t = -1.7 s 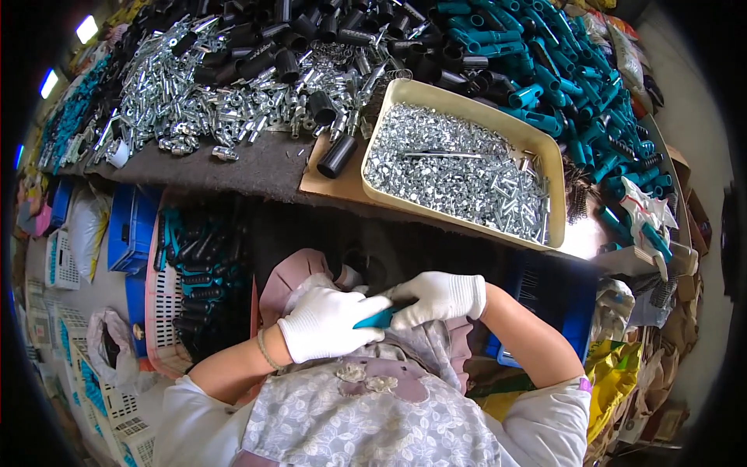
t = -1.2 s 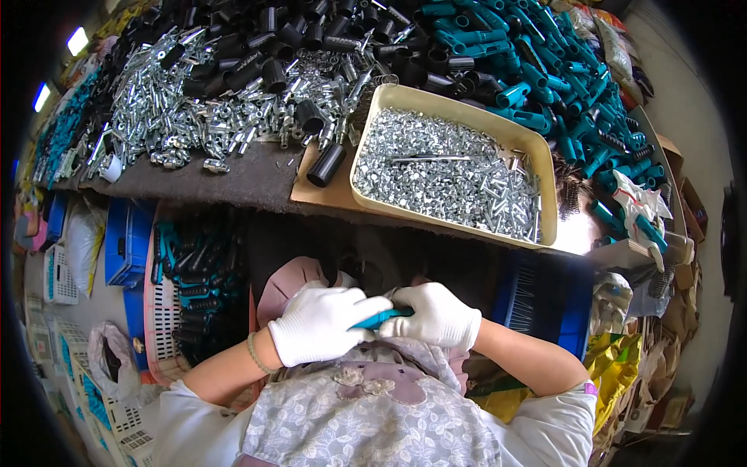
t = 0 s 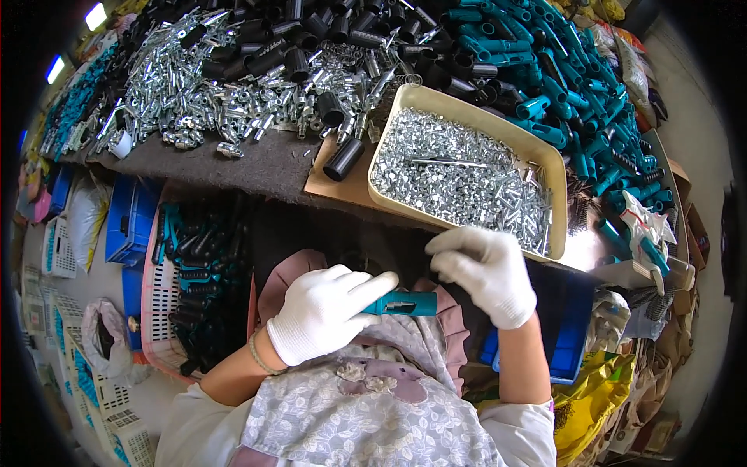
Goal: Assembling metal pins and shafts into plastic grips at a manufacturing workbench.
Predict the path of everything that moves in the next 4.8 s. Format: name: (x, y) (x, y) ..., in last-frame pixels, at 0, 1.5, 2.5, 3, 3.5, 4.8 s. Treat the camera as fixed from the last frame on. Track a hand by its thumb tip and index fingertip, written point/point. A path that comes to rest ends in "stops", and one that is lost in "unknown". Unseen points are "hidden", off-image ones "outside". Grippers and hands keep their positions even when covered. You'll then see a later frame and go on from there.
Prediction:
teal tube grip with metal shaft: (390, 304) (389, 294) (362, 259) (284, 233) (339, 257) (381, 290)
black plastic sleeve: (330, 110) (330, 110) (330, 110) (325, 109) (425, 249) (442, 269)
left hand: (372, 322)/(389, 280) (383, 313)/(386, 279) (347, 292)/(356, 258) (260, 241)/(292, 230) (319, 271)/(349, 249) (374, 303)/(374, 286)
right hand: (442, 261)/(433, 251) (496, 194)/(496, 187) (348, 270)/(361, 247) (320, 126)/(331, 99) (456, 245)/(438, 234) (444, 279)/(445, 244)

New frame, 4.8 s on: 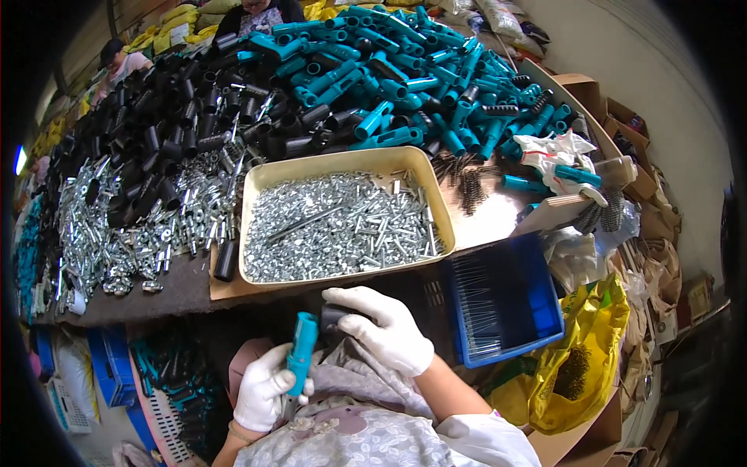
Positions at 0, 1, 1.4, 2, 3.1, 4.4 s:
teal tube grip with metal shaft: (301, 354) (332, 373) (329, 370) (315, 371) (274, 352) (299, 349)
black plastic sleeve: (336, 318) (349, 365) (346, 362) (330, 364) (285, 341) (312, 338)
coil spring: hidden hidden hidden hidden (313, 313) (342, 311)
left hand: (291, 369)/(302, 351) (358, 390)/(345, 350) (354, 386)/(340, 347) (341, 389)/(330, 347) (305, 367)/(285, 323) (326, 362)/(308, 322)
right hand: (341, 325)/(330, 294) (489, 172)/(484, 163) (487, 159)/(488, 154) (408, 206)/(416, 202) (394, 122)/(381, 118) (434, 112)/(433, 102)

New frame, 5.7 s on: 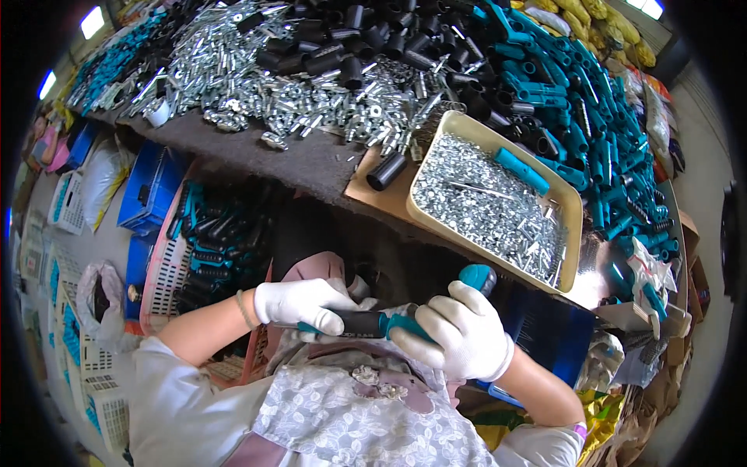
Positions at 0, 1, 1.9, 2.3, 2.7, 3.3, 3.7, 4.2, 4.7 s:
teal tube grip with metal shaft: (327, 326) (336, 327) (331, 318) (335, 316) (415, 286) (392, 296) (400, 312) (406, 315) (409, 318)
teal angled pistol handle: (438, 315) (438, 334) (428, 340) (410, 339) (408, 341) (459, 334) (468, 335) (471, 332) (475, 333)
silver metal fitting: (274, 141) (274, 141) (274, 141) (274, 141) (274, 143) (350, 246) (352, 270) (359, 280) (360, 282)
left hand: (343, 335)/(356, 328) (346, 329)/(352, 309) (347, 313)/(347, 299) (339, 309)/(344, 300) (274, 153)/(276, 136) (349, 254)/(353, 235) (355, 287)/(360, 268) (361, 292)/(370, 279) (350, 302)/(366, 301)
right hand: (425, 339)/(397, 329) (481, 308)/(463, 290) (468, 309)/(440, 286) (403, 296)/(406, 287) (389, 304)/(393, 284) (379, 310)/(388, 269) (386, 320)/(394, 285) (387, 322)/(390, 297) (388, 324)/(390, 298)

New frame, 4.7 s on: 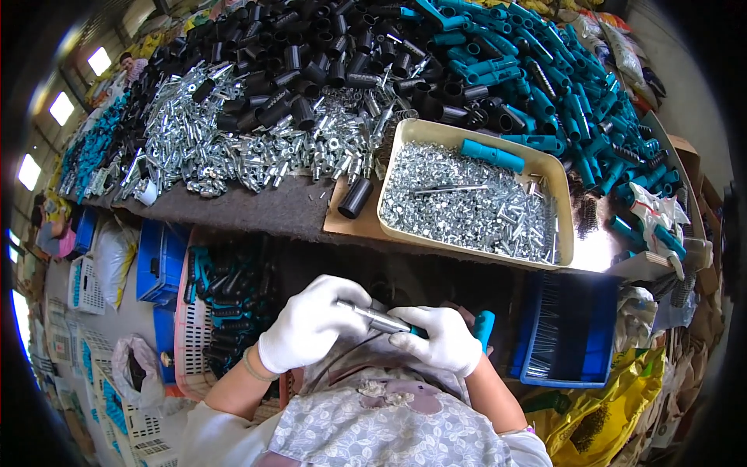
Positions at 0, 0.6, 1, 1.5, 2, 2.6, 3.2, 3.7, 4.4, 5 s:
teal tube grip with metal shaft: (412, 330) (410, 329) (413, 329) (410, 325) (413, 328) (393, 305) hidden hidden hidden hidden
black plastic sleeve: hidden hidden hidden hidden hidden (371, 318) (376, 330) (398, 315) hidden hidden
teal angled pistol handle: (481, 330) (488, 328) (484, 330) (486, 325) (479, 324) (341, 336) hidden hidden hidden hidden
silver metal fitting: (351, 308) (343, 309) (344, 313) (337, 305) (354, 309) hidden hidden hidden hidden hidden
left hand: (348, 329)/(361, 325) (350, 315)/(359, 303) (361, 327)/(370, 318) (360, 319)/(363, 297) (356, 327)/(370, 317) (353, 350)/(359, 310) (386, 320)/(382, 301) (399, 325)/(391, 313) (403, 324)/(393, 313) (390, 297)/(399, 290)
right hand: (391, 341)/(391, 316) (391, 338)/(394, 312) (392, 341)/(395, 314) (389, 338)/(393, 309) (393, 338)/(394, 310) (421, 274)/(418, 270) (432, 324)/(427, 316) (396, 279)/(392, 268) (387, 293)/(390, 287) (383, 297)/(384, 287)

